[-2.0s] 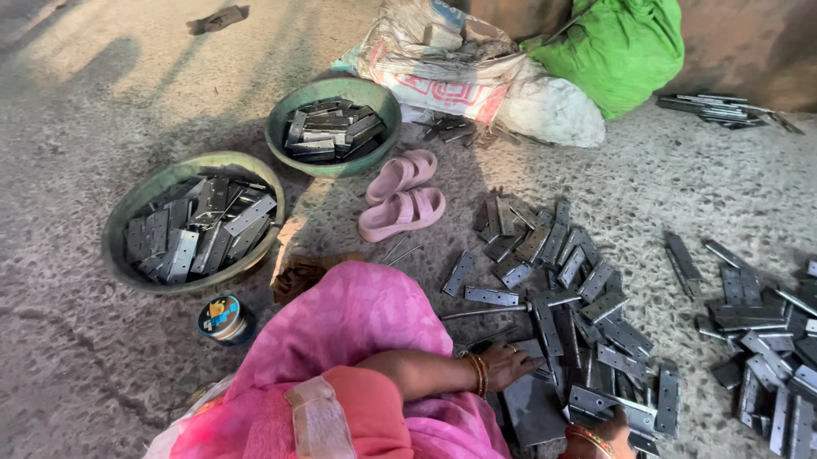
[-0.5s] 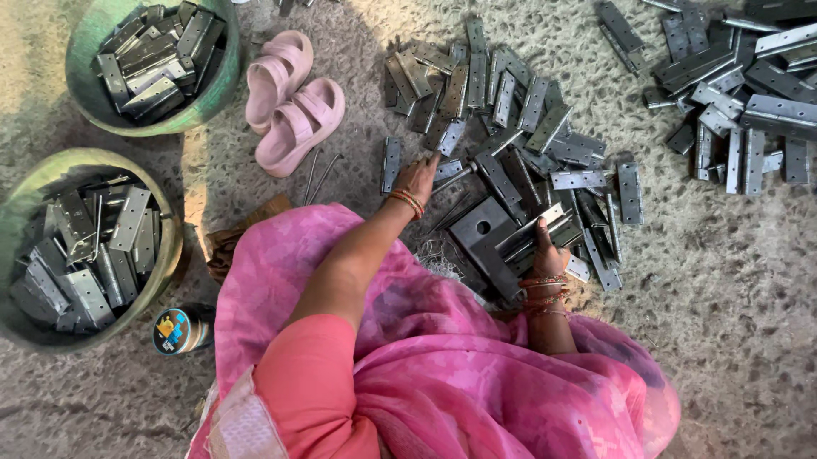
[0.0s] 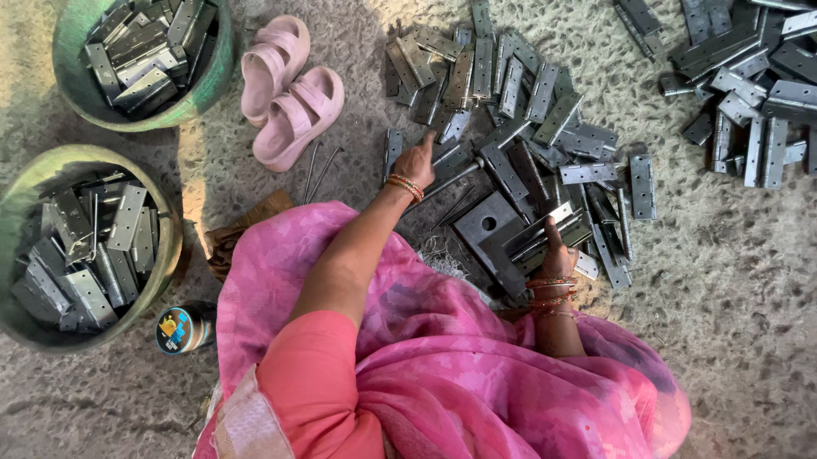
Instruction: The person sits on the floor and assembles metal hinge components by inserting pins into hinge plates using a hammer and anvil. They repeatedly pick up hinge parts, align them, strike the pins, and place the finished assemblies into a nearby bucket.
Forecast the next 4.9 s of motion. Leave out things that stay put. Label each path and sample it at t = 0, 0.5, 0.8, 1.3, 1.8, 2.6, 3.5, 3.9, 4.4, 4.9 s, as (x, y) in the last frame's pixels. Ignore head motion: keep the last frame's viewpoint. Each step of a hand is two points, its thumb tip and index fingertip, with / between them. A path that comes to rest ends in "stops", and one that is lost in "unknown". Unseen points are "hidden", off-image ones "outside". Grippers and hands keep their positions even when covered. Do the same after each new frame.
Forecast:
small metal hammer: (451, 180) (451, 180) (451, 180) (451, 180) (451, 180) (441, 192) (530, 267) (529, 242) (517, 244) (532, 268)
bunch of steel hinges: (545, 233) (537, 239) (538, 239) (539, 226) (507, 240) (509, 238) (502, 243) stops
left hand: (424, 167)/(429, 131) (457, 156)/(460, 131) (503, 216)/(502, 179) (506, 247)/(513, 193) (479, 243)/(498, 198) (419, 201)/(414, 182) (471, 272)/(476, 243) (468, 255)/(466, 220) (459, 259)/(462, 235) (472, 270)/(477, 246)
right hand: (552, 220)/(554, 221) (568, 220)/(549, 217) (546, 224)/(539, 221) (523, 228)/(533, 219) (495, 251)/(515, 228) (495, 239)/(519, 228) (490, 243)/(506, 227) (489, 242)/(506, 229) (489, 242)/(512, 225) (490, 243)/(518, 222)

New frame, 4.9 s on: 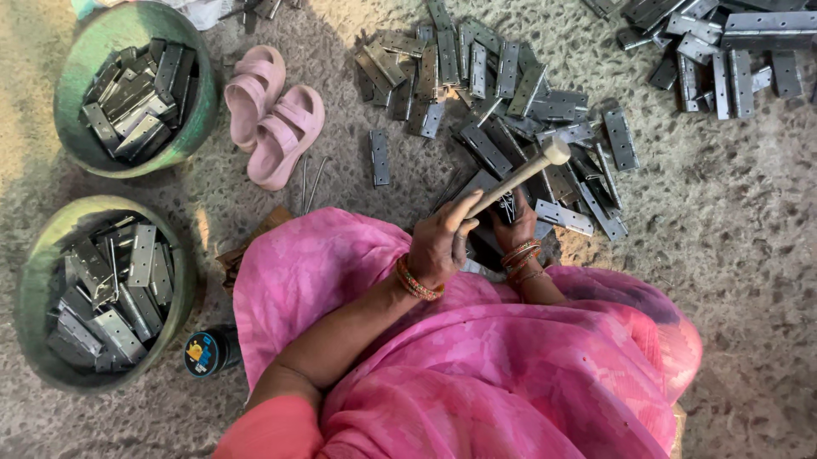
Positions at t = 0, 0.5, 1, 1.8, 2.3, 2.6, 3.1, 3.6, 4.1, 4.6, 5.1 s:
small metal hammer: (513, 181) (500, 196) (491, 202) (424, 168) stops
bunch of steel hinges: (503, 205) (505, 207) (508, 205) (511, 197) (502, 184) (458, 148) (154, 60) (131, 102) stops
left hand: (471, 219)/(470, 190) (472, 221)/(472, 178) (468, 221)/(467, 177) (422, 180)/(400, 152) (489, 220)/(467, 167) (445, 186)/(444, 171) (164, 75)/(162, 75) (366, 64)/(334, 64) (375, 67)/(352, 64) (385, 113)/(379, 96) (453, 123)/(455, 115)
right hand: (491, 209)/(512, 182) (489, 213)/(504, 189) (489, 211)/(506, 186) (501, 199)/(516, 185) (501, 182)/(507, 169) (447, 142)/(454, 132) (358, 197)/(355, 146) (525, 182)/(525, 176) (528, 183)/(527, 176) (502, 187)/(501, 181) (507, 192)/(513, 191)

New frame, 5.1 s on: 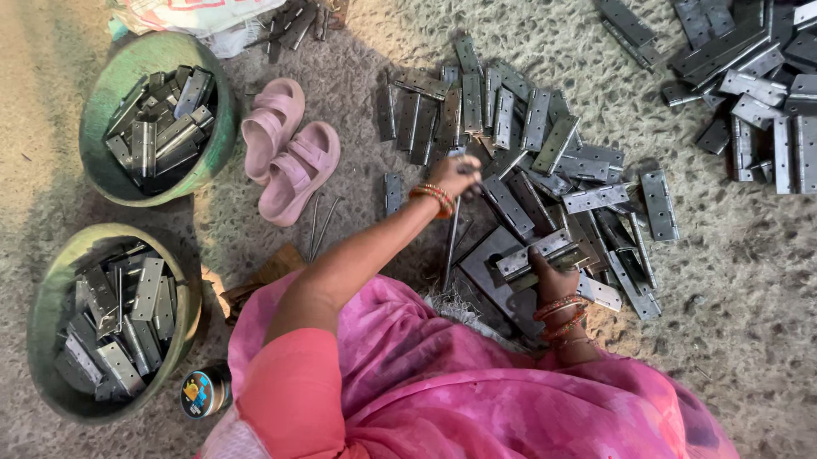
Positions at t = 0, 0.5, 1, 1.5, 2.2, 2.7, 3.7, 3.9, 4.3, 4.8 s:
bunch of steel hinges with pins: (536, 258) (552, 256) (601, 249) (639, 253) (577, 247) (534, 261) (548, 253) (606, 249) (613, 255) (606, 240)
left hand: (479, 174)/(482, 164) (465, 127)/(437, 104) (456, 180)/(451, 161) (466, 262)/(495, 238) (474, 255)/(478, 228) (494, 262)/(497, 252) (483, 217)/(489, 198) (491, 210)/(514, 197) (489, 219)/(498, 216) (490, 226)/(512, 208)
right hand: (532, 251)/(540, 249) (549, 249)/(557, 247) (600, 244)/(610, 239) (641, 244)/(653, 237) (555, 241)/(566, 236) (510, 258)/(521, 251) (545, 242)/(553, 236) (601, 240)/(610, 236) (613, 244)/(619, 242) (608, 229)/(608, 229)

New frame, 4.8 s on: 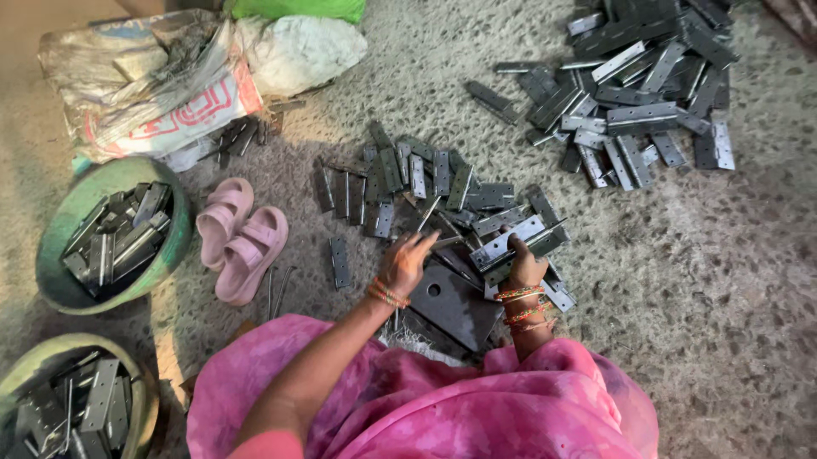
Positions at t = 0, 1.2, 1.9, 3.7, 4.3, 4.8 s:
bunch of steel hinges with pins: (516, 247) (451, 277) (465, 271) (528, 256) (529, 262) (515, 253)
left hand: (420, 254)/(432, 235) (436, 268)/(434, 255) (432, 261)/(432, 252) unknown
right hand: (513, 238)/(515, 239) (450, 254)/(459, 252) (474, 242)/(460, 248) (528, 243)/(518, 239) (527, 257)/(520, 257) (513, 238)/(520, 237)

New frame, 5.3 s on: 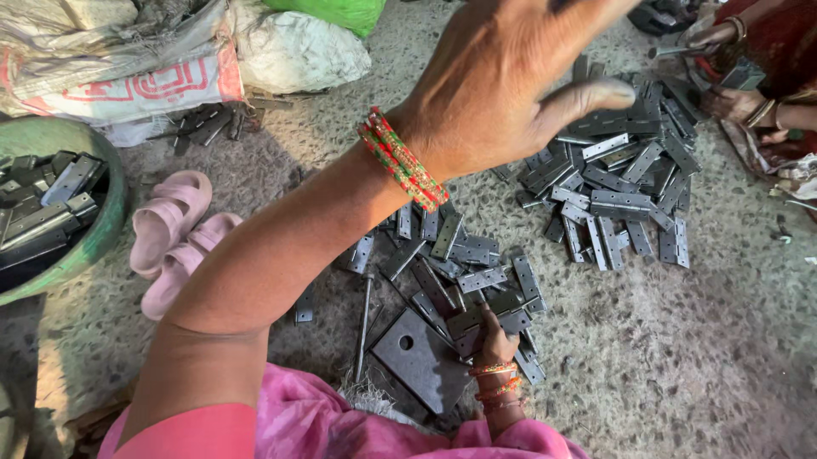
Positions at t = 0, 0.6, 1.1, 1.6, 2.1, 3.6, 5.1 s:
bunch of steel hinges with pins: (489, 323) (496, 328) (490, 333) (496, 332) (501, 371) (437, 357) (439, 321)
left hand: (633, 91)/outside (377, 259)/(374, 242) (400, 275)/(395, 248) (393, 308)/(385, 295) (384, 354)/(396, 327) (402, 303)/(394, 294) (415, 301)/(416, 291)
right hand: (488, 307)/(492, 305) (491, 314)/(501, 306) (484, 319)/(495, 309) (494, 322)/(507, 310) (502, 352)/(503, 345) (449, 347)/(440, 338) (452, 299)/(432, 299)

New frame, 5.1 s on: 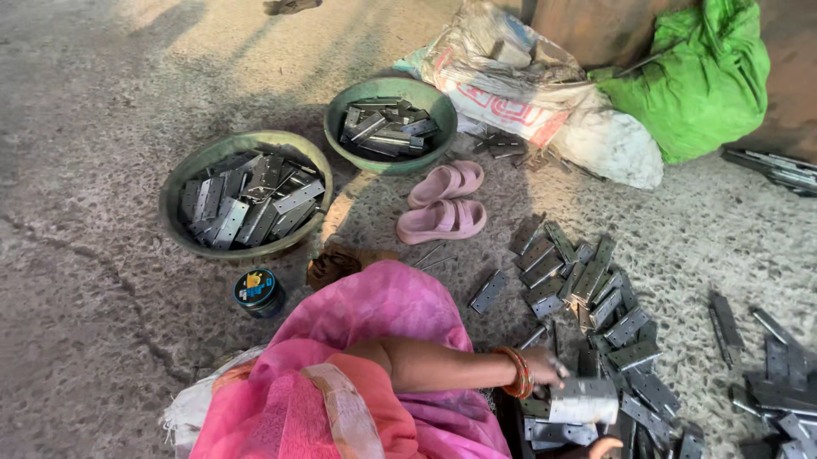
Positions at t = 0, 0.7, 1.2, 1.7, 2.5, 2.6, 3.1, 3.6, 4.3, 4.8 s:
small metal hammer: (531, 339) (531, 339) (531, 339) (513, 331) (588, 344) (624, 349) (624, 379) (634, 401) (661, 394) (602, 392)
bunch of steel hinges with pins: (571, 418) (600, 415) (566, 409) (560, 414) (549, 425) (548, 423) (548, 426) (550, 432) (549, 428) (539, 407)
left hand: (564, 384)/(568, 378) (566, 438)/(596, 394) (556, 418)/(585, 393) (522, 343)/(523, 335) (549, 360)/(548, 356) (559, 369)/(563, 359) (544, 394)/(560, 374) (553, 413)/(578, 398) (552, 408)/(572, 385) (534, 387)/(549, 369)
right hand: (603, 412)/(576, 398) (598, 390)/(597, 389) unknown

